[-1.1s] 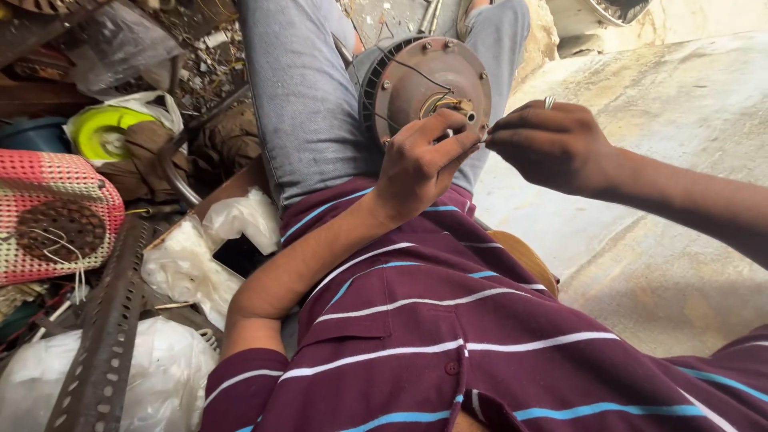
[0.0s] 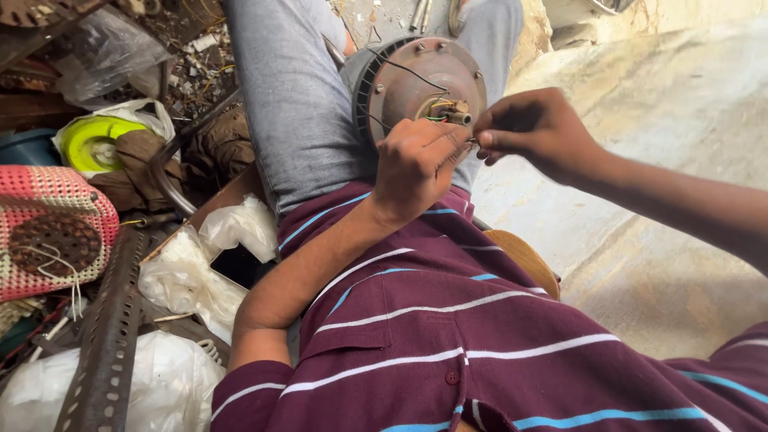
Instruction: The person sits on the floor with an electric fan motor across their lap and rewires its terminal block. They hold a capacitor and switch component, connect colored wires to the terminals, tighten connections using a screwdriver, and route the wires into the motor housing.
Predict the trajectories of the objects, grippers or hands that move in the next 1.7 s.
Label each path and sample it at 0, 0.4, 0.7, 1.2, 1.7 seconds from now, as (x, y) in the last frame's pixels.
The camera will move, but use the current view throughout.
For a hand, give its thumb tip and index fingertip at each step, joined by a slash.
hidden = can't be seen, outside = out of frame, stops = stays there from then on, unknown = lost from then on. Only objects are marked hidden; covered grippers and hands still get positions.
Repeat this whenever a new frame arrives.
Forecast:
right hand: (487, 146)/(482, 123) (484, 145)/(478, 143) (483, 136)/(473, 136) (482, 146)/(477, 140) (479, 162)/(475, 153)

